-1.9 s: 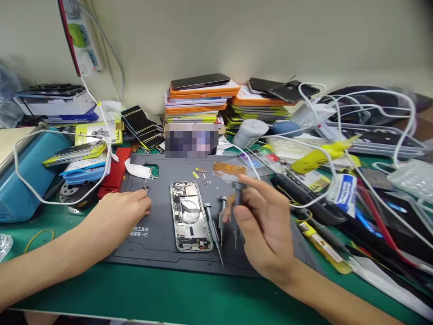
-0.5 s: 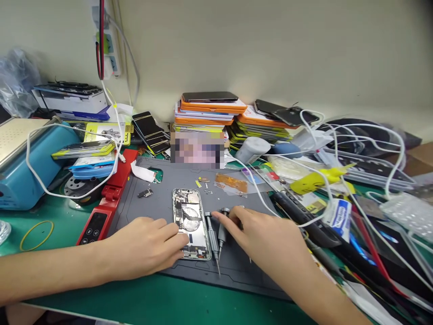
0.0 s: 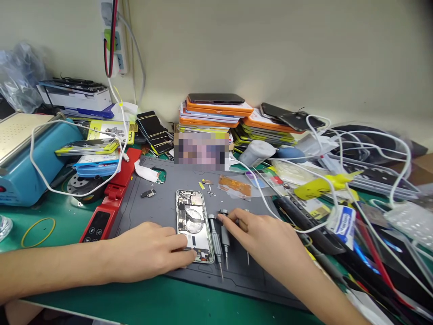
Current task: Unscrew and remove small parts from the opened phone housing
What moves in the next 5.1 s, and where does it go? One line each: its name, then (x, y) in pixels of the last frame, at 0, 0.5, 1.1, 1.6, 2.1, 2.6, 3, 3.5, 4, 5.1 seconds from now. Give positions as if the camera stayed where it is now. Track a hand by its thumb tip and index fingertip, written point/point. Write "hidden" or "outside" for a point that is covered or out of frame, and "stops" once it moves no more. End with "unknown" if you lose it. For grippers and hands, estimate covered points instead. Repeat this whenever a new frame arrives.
grey precision screwdriver: (246, 238) (242, 230) (234, 223) (218, 233) (206, 226) (204, 227) (203, 227) (190, 227) (191, 229) (213, 221)
left hand: (178, 257)/(188, 255) (184, 273)/(196, 259) (186, 268)/(184, 269) (184, 250)/(174, 249) (186, 253)/(169, 262) (185, 285)/(165, 284) (187, 285)/(166, 283) (186, 279)/(166, 280) (179, 226)/(168, 241) (178, 233)/(173, 242)
right hand: (221, 216)/(233, 230) (226, 211)/(231, 223) (226, 223)/(229, 206) (220, 237)/(221, 211) (207, 232)/(207, 207) (207, 233)/(201, 212) (210, 234)/(203, 211) (195, 231)/(182, 218) (206, 242)/(185, 227) (209, 230)/(217, 202)

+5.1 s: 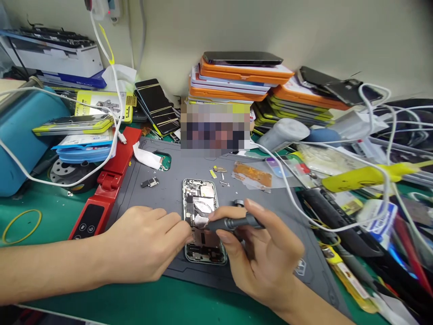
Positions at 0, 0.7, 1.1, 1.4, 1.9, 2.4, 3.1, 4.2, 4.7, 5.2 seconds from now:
grey precision screwdriver: (230, 223) (219, 222) (214, 229) (217, 227) (240, 243) (232, 218) (223, 222) (222, 227) (231, 225) (238, 226)
small silver metal bracket: hidden hidden hidden hidden hidden hidden hidden (194, 228) (192, 220) (165, 207)
left hand: (184, 233)/(176, 240) (186, 236)/(168, 246) (191, 238)/(171, 247) (197, 238)/(177, 240) (190, 233)/(191, 232) (188, 228)/(180, 230) (180, 227)/(180, 232) (184, 227)/(179, 235) (179, 227)/(178, 234) (141, 191)/(135, 197)
right hand: (223, 231)/(245, 203) (216, 228)/(227, 203) (224, 237)/(216, 215) (219, 235)/(223, 209) (226, 244)/(273, 231) (224, 227)/(250, 197) (218, 228)/(231, 200) (217, 237)/(237, 208) (226, 230)/(257, 202) (229, 231)/(265, 204)

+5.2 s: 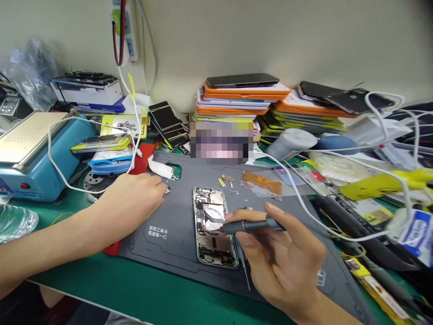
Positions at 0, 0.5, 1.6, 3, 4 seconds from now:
small silver metal bracket: (179, 212) (158, 202) (158, 200) (158, 200) hidden
left hand: (158, 197)/(153, 202) (156, 194)/(152, 198) (139, 192)/(158, 200) (154, 195)/(154, 201) (180, 213)/(176, 217)
right hand: (238, 232)/(263, 205) (237, 229)/(265, 200) (237, 228)/(256, 200) (240, 229)/(255, 200) (238, 238)/(262, 206)

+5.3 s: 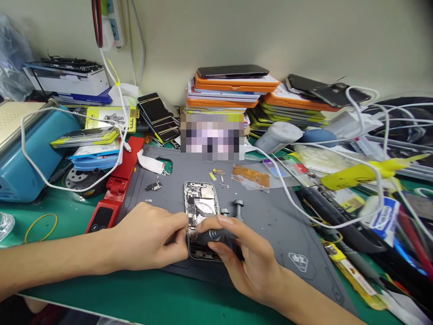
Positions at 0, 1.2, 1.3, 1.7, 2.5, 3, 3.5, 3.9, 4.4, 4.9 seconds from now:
grey precision screwdriver: (211, 236) (204, 240) (207, 239) (209, 237) (209, 237) (231, 227) (221, 228) (218, 230) (213, 238) (216, 233)
left hand: (177, 233)/(174, 240) (179, 237)/(175, 245) (179, 237)/(177, 244) (178, 236)/(178, 243) (184, 235)/(182, 241) (197, 237)/(192, 236) (194, 234)/(188, 237) (189, 231)/(188, 237) (197, 235)/(185, 238) (194, 238)/(188, 238)
right hand: (218, 242)/(217, 217) (218, 246)/(203, 228) (218, 247)/(205, 225) (207, 251)/(206, 220) (210, 248)/(206, 220) (224, 237)/(246, 206) (221, 239)/(230, 207) (217, 240)/(222, 209) (221, 248)/(207, 225) (214, 240)/(216, 216)

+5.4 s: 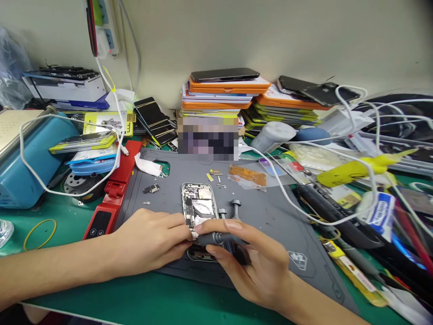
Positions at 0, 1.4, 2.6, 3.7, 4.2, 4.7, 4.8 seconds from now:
grey precision screwdriver: (216, 238) (213, 233) (218, 232) (214, 233) (217, 241) (228, 239) (228, 241)
right hand: (215, 245)/(225, 222) (214, 240)/(217, 215) (218, 241)/(222, 214) (218, 242)/(216, 217) (216, 248)/(223, 229) (227, 243)/(246, 226) (227, 244)/(244, 225)

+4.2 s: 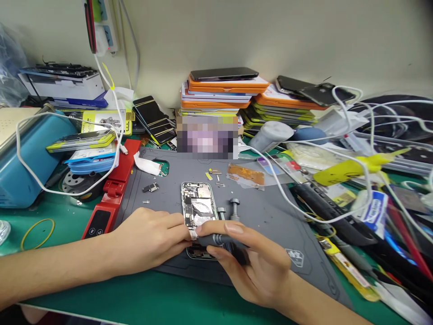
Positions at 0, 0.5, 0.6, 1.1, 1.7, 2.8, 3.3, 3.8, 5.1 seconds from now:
grey precision screwdriver: (216, 239) (228, 238) (228, 239) (242, 244) (241, 239) (234, 240) (231, 242) (232, 233) (232, 236)
left hand: (191, 238)/(185, 240) (193, 242)/(186, 242) (194, 244)/(186, 244) (195, 240)/(185, 240) (141, 195)/(142, 199) (136, 212)/(140, 212) (136, 212)/(141, 214) (136, 208)/(140, 212) (135, 217)/(143, 219)
right hand: (216, 247)/(223, 227) (227, 241)/(246, 223) (227, 242)/(245, 223) (229, 243)/(264, 233) (231, 238)/(259, 224) (227, 242)/(252, 226) (226, 241)/(243, 227) (226, 236)/(242, 211) (222, 241)/(232, 219)

